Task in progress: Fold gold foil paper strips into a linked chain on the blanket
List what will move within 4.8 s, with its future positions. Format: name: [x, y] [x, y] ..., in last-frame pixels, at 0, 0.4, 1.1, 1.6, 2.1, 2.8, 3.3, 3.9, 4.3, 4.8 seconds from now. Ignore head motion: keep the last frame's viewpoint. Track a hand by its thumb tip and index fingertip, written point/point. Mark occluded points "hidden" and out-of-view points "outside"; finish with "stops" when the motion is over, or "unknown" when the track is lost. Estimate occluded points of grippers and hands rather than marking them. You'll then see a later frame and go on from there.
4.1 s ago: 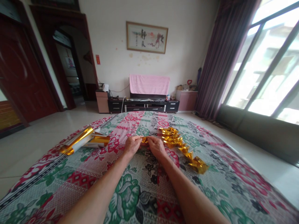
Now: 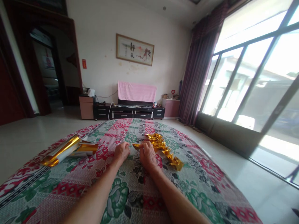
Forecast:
small folded gold foil piece: [137, 146] [150, 146] [157, 149] [155, 150] [155, 149] [154, 148] [155, 150] [155, 150] [158, 150] [159, 150]
left hand: [127, 146]/[130, 145] [143, 148]/[147, 144] [152, 149]/[155, 150] [153, 149]/[156, 150] [152, 150]/[156, 147] [147, 150]/[149, 150] [150, 151]/[152, 153] [149, 149]/[154, 149] [152, 150]/[154, 152] [153, 151]/[156, 151]
right hand: [143, 148]/[140, 147] [154, 149]/[152, 149] [162, 151]/[159, 153] [159, 151]/[155, 150] [153, 157]/[149, 159] [156, 157]/[152, 159] [158, 153]/[157, 152] [161, 150]/[156, 149] [165, 146]/[160, 144] [171, 142]/[166, 141]

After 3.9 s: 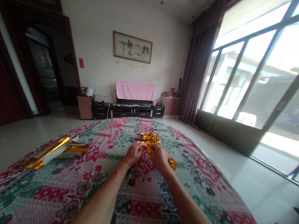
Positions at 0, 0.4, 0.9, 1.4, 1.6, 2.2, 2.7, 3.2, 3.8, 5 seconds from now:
left hand: [142, 149]/[147, 148] [145, 150]/[147, 152] [146, 150]/[150, 151] [147, 150]/[150, 150] [147, 150]/[150, 150] [141, 147]/[144, 142] [134, 144]/[137, 142] [117, 153]/[122, 151] [65, 154]/[72, 144] [65, 158]/[69, 145]
right hand: [154, 150]/[150, 148] [159, 146]/[154, 144] [164, 142]/[160, 140] [165, 142]/[160, 140] [164, 142]/[160, 140] [158, 145]/[153, 144] [142, 160]/[136, 160] [141, 159]/[137, 161] [87, 155]/[84, 152] [86, 151]/[83, 155]

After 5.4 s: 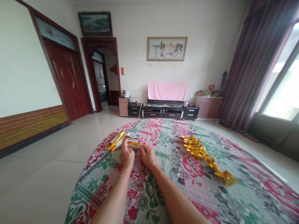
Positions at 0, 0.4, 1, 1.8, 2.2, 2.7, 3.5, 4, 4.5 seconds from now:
gold foil sheet with white back: [134, 144] [137, 148] [142, 150] [145, 151] [154, 152] [169, 166] [168, 162] [170, 170] [168, 168]
left hand: [128, 148]/[128, 138] [130, 150]/[132, 140] [136, 152]/[140, 146] [140, 151]/[143, 151] [149, 156]/[152, 153] [165, 171]/[171, 168] [164, 163]/[164, 159] [160, 157]/[165, 160] [163, 164]/[164, 157]
right hand: [142, 147]/[139, 149] [146, 152]/[142, 152] [150, 154]/[146, 155] [154, 154]/[151, 157] [161, 159]/[159, 150] [179, 169]/[173, 167] [179, 171]/[175, 172] [183, 163]/[174, 169] [176, 170]/[172, 164]

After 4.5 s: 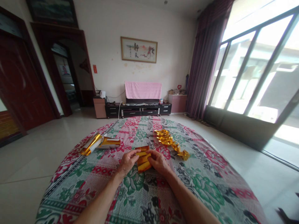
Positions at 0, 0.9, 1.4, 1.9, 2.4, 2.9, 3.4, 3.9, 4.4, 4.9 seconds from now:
gold foil sheet with white back: [143, 159] [145, 155] [141, 150] [149, 155] [154, 157] [151, 139] [150, 140] [148, 141] stops
left hand: [139, 156]/[140, 150] [140, 152]/[139, 148] [139, 151]/[140, 149] [145, 162]/[147, 160] [150, 159]/[152, 158] [150, 141]/[151, 141] [147, 140]/[147, 141] [146, 139]/[145, 140] stops
right hand: [149, 158]/[146, 154] [151, 156]/[146, 150] [151, 154]/[151, 144] [154, 147]/[149, 151] [155, 148]/[152, 143] [155, 137]/[153, 134] [153, 137]/[151, 134] [152, 136]/[148, 136] [148, 139]/[147, 138] [151, 137]/[150, 136]

